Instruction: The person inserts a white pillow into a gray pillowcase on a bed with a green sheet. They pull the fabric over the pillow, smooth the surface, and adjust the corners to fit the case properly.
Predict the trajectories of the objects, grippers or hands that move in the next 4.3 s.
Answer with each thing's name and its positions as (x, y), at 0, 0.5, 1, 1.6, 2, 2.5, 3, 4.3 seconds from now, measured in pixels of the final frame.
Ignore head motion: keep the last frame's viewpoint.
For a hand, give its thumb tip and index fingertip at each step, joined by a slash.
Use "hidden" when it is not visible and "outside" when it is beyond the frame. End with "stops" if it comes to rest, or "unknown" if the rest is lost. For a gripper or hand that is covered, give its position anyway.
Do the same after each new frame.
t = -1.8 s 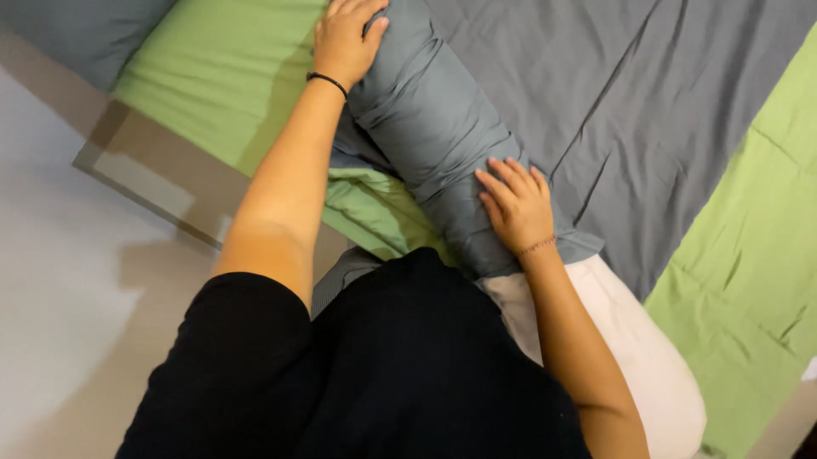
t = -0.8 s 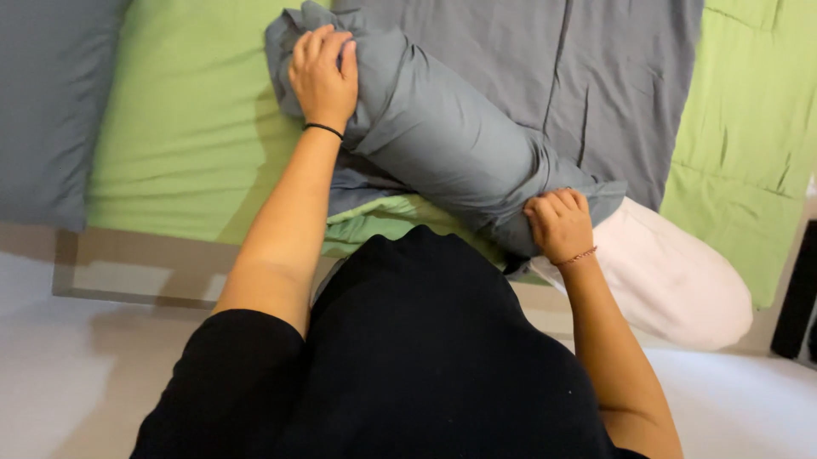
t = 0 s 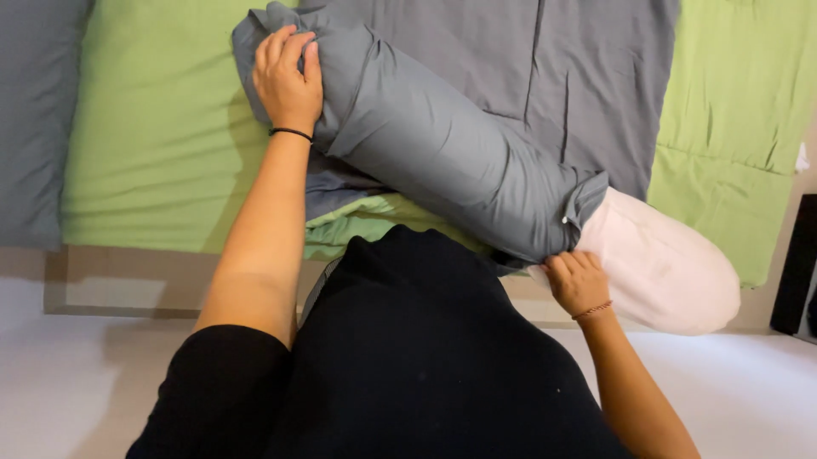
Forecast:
gray pillowcase: (419, 136) (412, 143) (577, 97) (566, 100) (569, 96) (525, 97) (536, 101) (524, 94)
white bolster pillow: (651, 265) (656, 275) (795, 251) (704, 246) (704, 245) (681, 241) (696, 245) (697, 236)
left hand: (312, 45)/(308, 36) (344, 156)/(292, 151) (479, 101)/(450, 80) (576, 150)/(569, 121) (583, 124)/(578, 124) (584, 176)/(576, 174) (530, 54)/(516, 1) (480, 56)/(471, 42)
right hand: (546, 263)/(551, 262) (584, 182)/(592, 180) (651, 220)/(676, 222) (587, 189)/(622, 138) (576, 203)/(609, 152) (554, 206)/(571, 167) (552, 216)/(568, 172) (542, 214)/(550, 179)

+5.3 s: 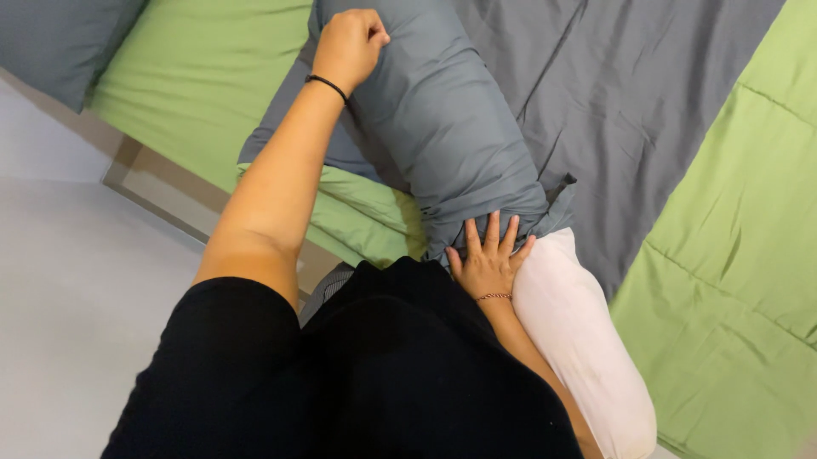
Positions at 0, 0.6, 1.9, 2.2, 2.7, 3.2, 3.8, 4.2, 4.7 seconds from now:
gray pillowcase: (447, 121) (444, 123) (447, 120) (447, 115) (408, 118) (322, 129) (323, 126) (304, 116) (316, 124)
white bolster pillow: (581, 342) (579, 339) (581, 337) (577, 336) (552, 346) (485, 328) (393, 304) (359, 287) (383, 292)
left hand: (386, 34)/(378, 35) (402, 60)/(397, 62) (368, 75)/(363, 71) (386, 101)/(381, 97) (339, 117)/(336, 113) (279, 123)/(273, 114) (280, 113)/(281, 115) (272, 47)/(273, 42) (296, 40)/(292, 35)
right hand: (449, 251)/(470, 221) (450, 249)/(472, 221) (451, 248)/(474, 217) (453, 248)/(478, 217) (444, 266)/(452, 245) (290, 133)/(290, 76) (301, 151)/(307, 109) (317, 136)/(318, 110) (353, 158)/(354, 158)

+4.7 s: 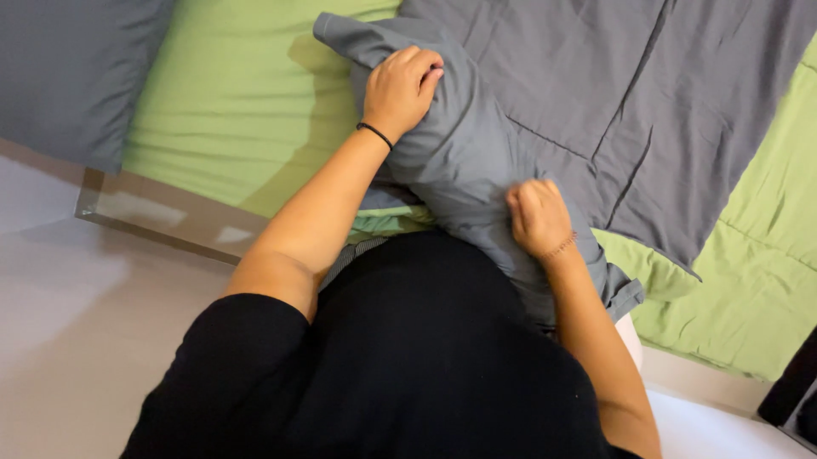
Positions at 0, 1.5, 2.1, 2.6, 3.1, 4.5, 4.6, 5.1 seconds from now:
gray pillowcase: (472, 166) (489, 188) (489, 191) (494, 196) (509, 139) (557, 185) (549, 178) (540, 162)
white bolster pillow: (629, 344) (627, 389) (577, 390) (642, 398) (738, 301) (737, 305) (728, 303) (727, 287)
left hand: (441, 73)/(437, 68) (440, 65)/(438, 61) (434, 67)/(432, 65) (405, 67)/(385, 32) (427, 78)/(393, 29) (527, 171)/(507, 152) (519, 166)/(506, 154) (540, 181)/(537, 180)
right hand: (513, 196)/(518, 197) (571, 316)/(573, 317) (599, 321)/(603, 327) (634, 282)/(626, 286) (581, 282)/(593, 295) (579, 288)/(579, 241) (565, 286)/(565, 237) (558, 274)/(557, 226)

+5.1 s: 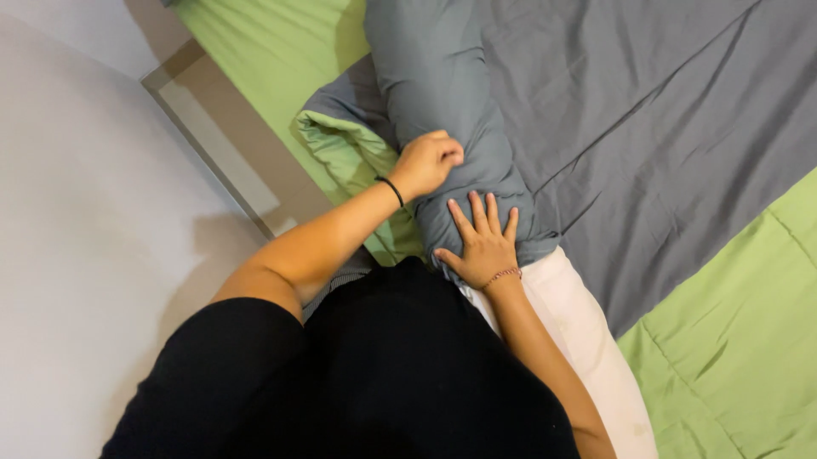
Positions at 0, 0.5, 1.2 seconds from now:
white bolster pillow: (585, 342) (592, 358) (570, 389)
left hand: (453, 149)/(452, 149) (472, 129)/(464, 126) (420, 26)/(428, 11)
right hand: (437, 255)/(452, 202) (435, 253)/(451, 201) (447, 227)/(451, 198)

